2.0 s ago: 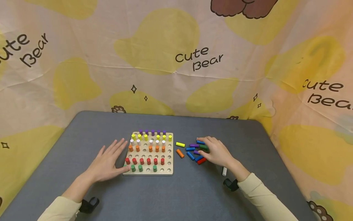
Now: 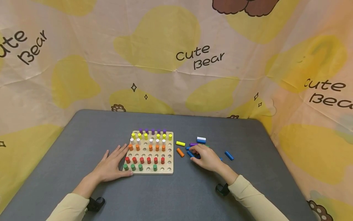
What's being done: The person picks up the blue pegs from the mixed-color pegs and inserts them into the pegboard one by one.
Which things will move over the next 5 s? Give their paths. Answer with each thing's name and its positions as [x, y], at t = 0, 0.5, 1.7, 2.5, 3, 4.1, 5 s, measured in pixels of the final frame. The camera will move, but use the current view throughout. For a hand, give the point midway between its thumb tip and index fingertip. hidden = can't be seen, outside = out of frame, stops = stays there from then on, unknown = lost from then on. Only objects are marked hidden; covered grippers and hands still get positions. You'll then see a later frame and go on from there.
blue peg: [191, 154] [191, 154] [189, 155] [184, 149] [177, 148] [159, 145] [143, 147]
right hand: [188, 155] [188, 156] [186, 156] [180, 150] [174, 149] [155, 147] [139, 149]

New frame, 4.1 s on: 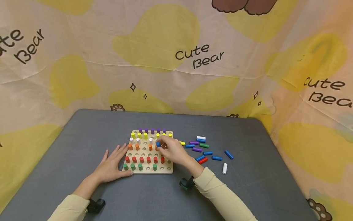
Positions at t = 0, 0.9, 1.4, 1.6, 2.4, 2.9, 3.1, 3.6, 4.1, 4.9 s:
blue peg: [158, 144] [143, 147] [135, 148] [133, 148] [129, 150] [128, 151] stops
right hand: [154, 146] [138, 149] [132, 150] [129, 149] [125, 151] [125, 151] [125, 151] [127, 150] [135, 149] [159, 141]

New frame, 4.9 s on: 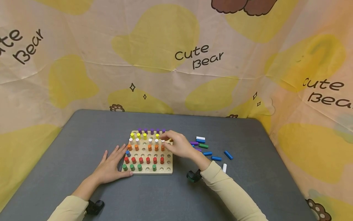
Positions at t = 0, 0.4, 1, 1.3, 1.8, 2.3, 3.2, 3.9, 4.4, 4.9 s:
right hand: [159, 141] [174, 138] [186, 138] [189, 141] [189, 145] [187, 146] [185, 147] [185, 147] [185, 146] [184, 144]

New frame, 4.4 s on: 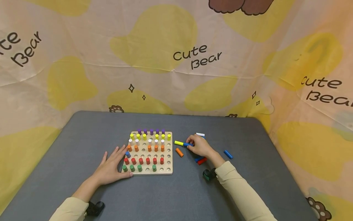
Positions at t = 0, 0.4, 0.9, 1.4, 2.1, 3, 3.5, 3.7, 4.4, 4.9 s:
blue peg: [188, 144] [187, 142] [182, 141] [174, 140] [166, 140] [152, 144] [145, 146] [143, 148] [136, 151] [134, 151]
right hand: [185, 146] [184, 144] [179, 143] [171, 142] [162, 141] [149, 146] [142, 148] [139, 150] [132, 152] [131, 153]

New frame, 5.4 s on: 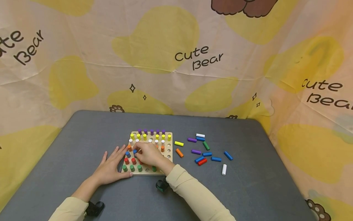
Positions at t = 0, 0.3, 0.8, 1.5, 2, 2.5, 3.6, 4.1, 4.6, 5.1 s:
right hand: [131, 153] [132, 153] [132, 153] [142, 151] [153, 150] [165, 152] [193, 155] [198, 157] [196, 157] [194, 158]

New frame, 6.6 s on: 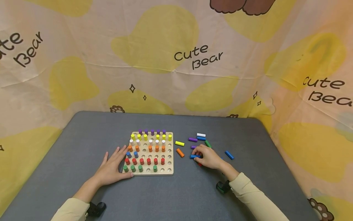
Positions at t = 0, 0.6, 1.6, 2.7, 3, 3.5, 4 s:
blue peg: [195, 157] [189, 154] [176, 147] [160, 146] [155, 146] [149, 149] [144, 151]
right hand: [191, 158] [186, 155] [172, 148] [156, 148] [151, 148] [145, 151] [140, 152]

